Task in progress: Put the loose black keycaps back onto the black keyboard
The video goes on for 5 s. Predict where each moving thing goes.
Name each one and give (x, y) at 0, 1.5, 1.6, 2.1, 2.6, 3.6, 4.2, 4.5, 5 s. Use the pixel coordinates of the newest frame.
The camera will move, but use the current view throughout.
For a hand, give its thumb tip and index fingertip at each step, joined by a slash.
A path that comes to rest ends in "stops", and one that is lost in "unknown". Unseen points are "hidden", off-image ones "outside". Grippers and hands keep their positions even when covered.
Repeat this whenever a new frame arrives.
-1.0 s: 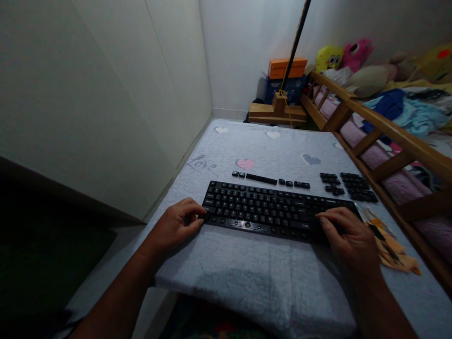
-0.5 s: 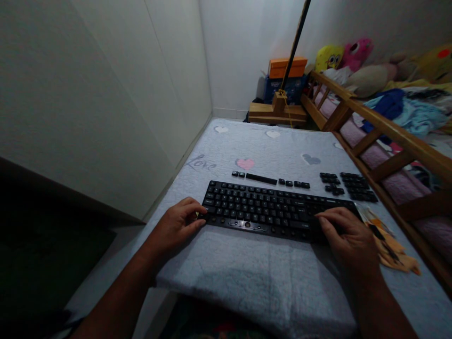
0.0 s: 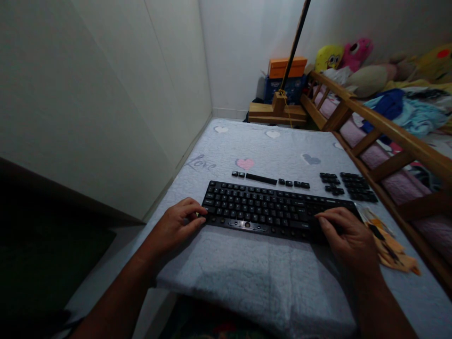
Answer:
small black keycap: (235, 174) (235, 174) (235, 174) (235, 174) (235, 174) (235, 173) (232, 172) (220, 211) (214, 217)
left hand: (204, 219)/(207, 217) (207, 217)/(200, 216) (207, 217)/(200, 216) (207, 217)/(200, 216) (205, 215)/(198, 214) (232, 175)/(237, 174) (230, 175)/(232, 173) (214, 215)/(220, 213) (209, 222)/(215, 220)

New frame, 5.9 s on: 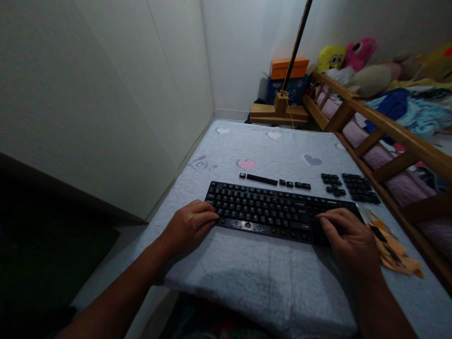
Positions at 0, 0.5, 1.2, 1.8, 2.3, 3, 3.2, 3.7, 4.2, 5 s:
small black keycap: (242, 175) (242, 175) (242, 175) (242, 175) (242, 175) (242, 175) (244, 175) (244, 175) (228, 186) (223, 220)
left hand: (213, 221)/(218, 221) (213, 222)/(218, 221) (213, 223)/(218, 223) (212, 225)/(218, 224) (201, 215)/(208, 210) (239, 174)/(244, 171) (239, 176)/(244, 175) (239, 177)/(243, 176) (225, 189)/(229, 187) (218, 220)/(223, 220)

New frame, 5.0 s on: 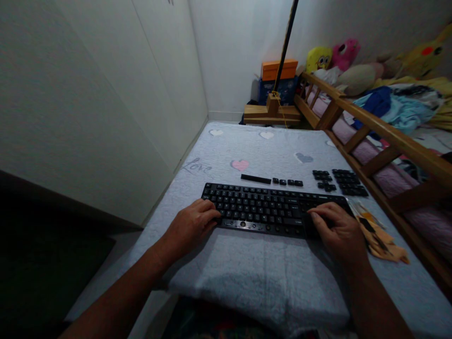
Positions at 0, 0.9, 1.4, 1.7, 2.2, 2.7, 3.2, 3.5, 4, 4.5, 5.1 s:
long black spacebar keycap: (256, 179) (256, 179) (256, 179) (256, 179) (256, 179) (256, 179) (256, 179) (254, 177) (255, 177) (255, 170) (253, 207)
left hand: (213, 221)/(219, 221) (217, 218)/(220, 224) (216, 218)/(218, 222) (216, 219)/(218, 221) (215, 219)/(218, 220) (220, 171)/(219, 174) (219, 174)/(217, 177) stops
right hand: (314, 214)/(309, 216) (313, 214)/(308, 216) (312, 214)/(308, 216) (312, 213)/(308, 216) (312, 213)/(308, 216) (310, 214)/(306, 216) (274, 178)/(271, 182) (263, 181)/(260, 181) (263, 179)/(258, 178) (261, 177)/(257, 174) (264, 214)/(258, 209)

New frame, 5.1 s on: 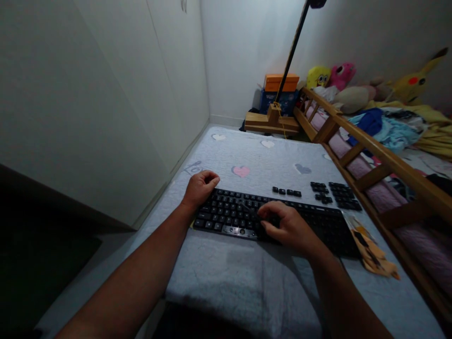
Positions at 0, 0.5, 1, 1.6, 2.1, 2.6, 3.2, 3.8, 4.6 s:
long black spacebar keycap: (254, 215) (241, 229) stops
left hand: (220, 179)/(219, 181) (219, 179)/(217, 181) (219, 179)/(218, 182) (234, 219)/(238, 194) (233, 230)/(240, 198) (233, 226)/(240, 199) (233, 234)/(242, 201) (234, 235)/(243, 201) (235, 230)/(242, 201)
right hand: (265, 223)/(259, 217) (253, 236)/(246, 235) stops

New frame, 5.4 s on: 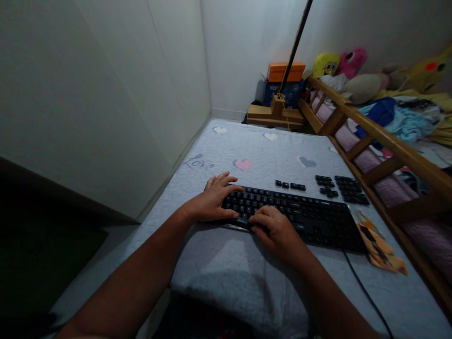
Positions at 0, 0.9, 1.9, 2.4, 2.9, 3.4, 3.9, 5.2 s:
left hand: (237, 217)/(243, 193) (236, 224)/(245, 195) (235, 222)/(244, 195) (236, 224)/(244, 196) (238, 227)/(245, 194) (233, 187)/(234, 177) (224, 175)/(224, 173) (224, 174)/(223, 176)
right hand: (256, 226)/(247, 225) (256, 227)/(247, 228) (253, 228)/(245, 228) (249, 226)/(244, 230) (246, 227)/(244, 234) (253, 229)/(245, 232) (257, 228)/(247, 228) (284, 183)/(278, 181)

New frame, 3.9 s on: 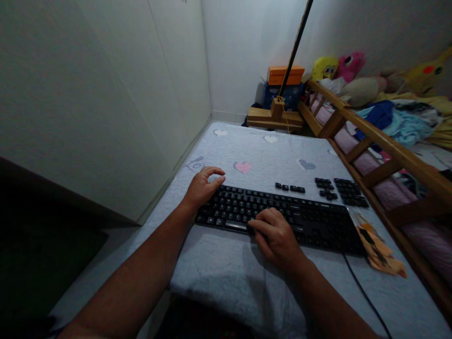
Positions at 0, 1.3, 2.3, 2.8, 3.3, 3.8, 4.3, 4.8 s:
small black keycap: (278, 186) (279, 186) (273, 224) (270, 230) stops
right hand: (257, 230)/(247, 231) (284, 186)/(278, 184) (281, 232)/(273, 226) (276, 232)/(269, 230) (274, 233)/(268, 231) (273, 232)/(269, 237) stops

